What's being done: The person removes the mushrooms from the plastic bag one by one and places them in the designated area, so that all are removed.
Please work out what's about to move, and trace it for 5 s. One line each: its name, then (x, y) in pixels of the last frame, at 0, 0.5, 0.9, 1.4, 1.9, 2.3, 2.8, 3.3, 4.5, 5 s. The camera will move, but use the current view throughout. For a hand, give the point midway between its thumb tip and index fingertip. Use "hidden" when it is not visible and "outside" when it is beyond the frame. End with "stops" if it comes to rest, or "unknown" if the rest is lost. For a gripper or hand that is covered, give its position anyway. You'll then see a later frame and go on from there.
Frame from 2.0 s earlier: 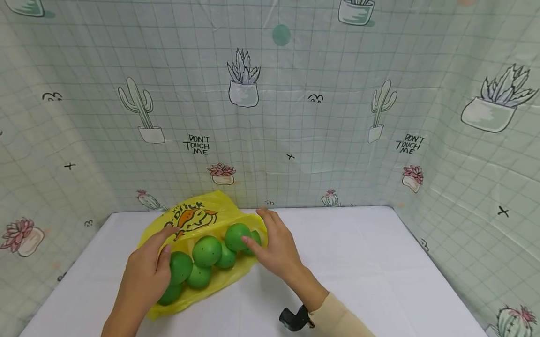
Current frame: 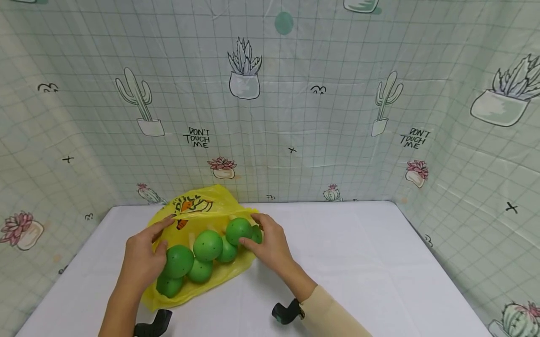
green-capped toy mushroom: (239, 231) (238, 231) (238, 230) (238, 230) (238, 231) (238, 230) (239, 229) (238, 224) (274, 200) (283, 205)
right hand: (248, 225) (245, 225) (245, 226) (244, 227) (244, 227) (244, 226) (244, 225) (245, 221) (281, 198) (288, 203)

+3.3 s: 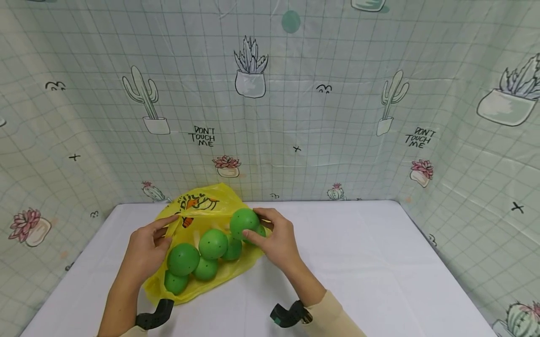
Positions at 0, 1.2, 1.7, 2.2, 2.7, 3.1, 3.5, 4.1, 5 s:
green-capped toy mushroom: (244, 223) (281, 198) (289, 203) (290, 210) (290, 216) (293, 225) (290, 230) stops
right hand: (251, 219) (287, 197) (293, 202) (294, 207) (294, 213) (298, 223) (296, 229) (295, 229) (263, 219)

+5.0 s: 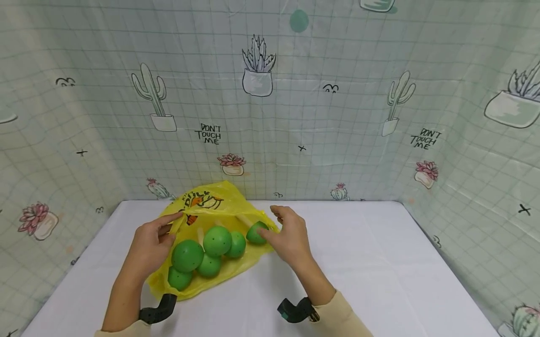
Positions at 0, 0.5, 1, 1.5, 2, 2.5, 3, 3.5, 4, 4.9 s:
green-capped toy mushroom: (217, 241) (217, 241) (217, 241) (218, 241) (218, 241) (218, 237) (227, 230) (237, 220) (266, 202) (307, 200)
right hand: (268, 217) (234, 230) (224, 235) (223, 237) (223, 238) (224, 233) (234, 225) (244, 216) (273, 201) (312, 199)

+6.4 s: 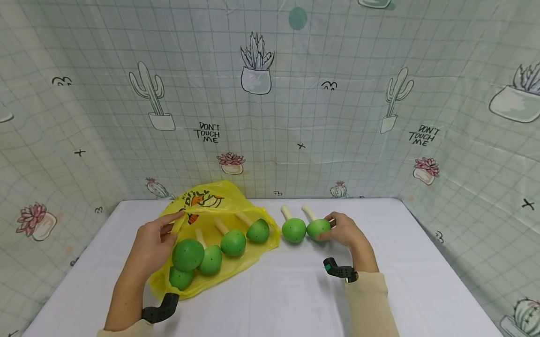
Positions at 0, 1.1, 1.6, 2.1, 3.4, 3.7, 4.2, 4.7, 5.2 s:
green-capped toy mushroom: (188, 255) (188, 255) (188, 255) (188, 255) (188, 255) (187, 254) (190, 248) (197, 237) (213, 224)
right hand: (322, 229) (317, 210) (288, 204) (260, 213) (196, 246) (191, 248) (194, 244) (205, 234) (221, 222)

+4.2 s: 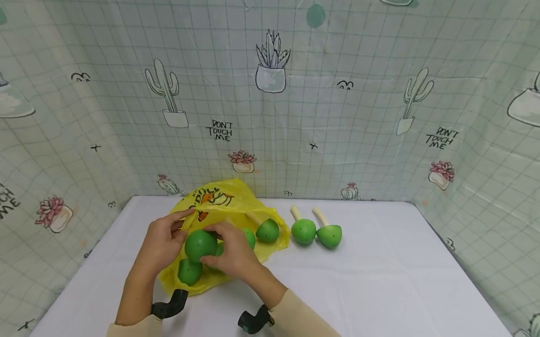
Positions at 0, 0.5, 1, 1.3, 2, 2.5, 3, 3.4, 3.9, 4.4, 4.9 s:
green-capped toy mushroom: (201, 246) (209, 235) (226, 222) (244, 213) (293, 195) (322, 192) (337, 195) (343, 204) (349, 207) (357, 219) (355, 226)
right hand: (205, 242) (216, 232) (233, 221) (252, 213) (300, 196) (327, 194) (340, 196) (346, 203) (352, 207) (358, 218) (357, 226)

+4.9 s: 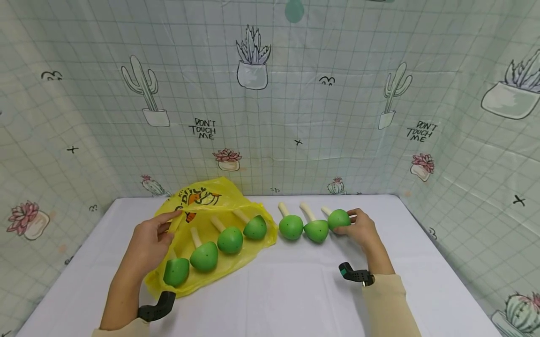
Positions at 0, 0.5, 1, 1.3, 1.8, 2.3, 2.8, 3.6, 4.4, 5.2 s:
right hand: (343, 220) (343, 220) (346, 212) (345, 207) (331, 203) (311, 203) (288, 210) (263, 222) (238, 231) (234, 235)

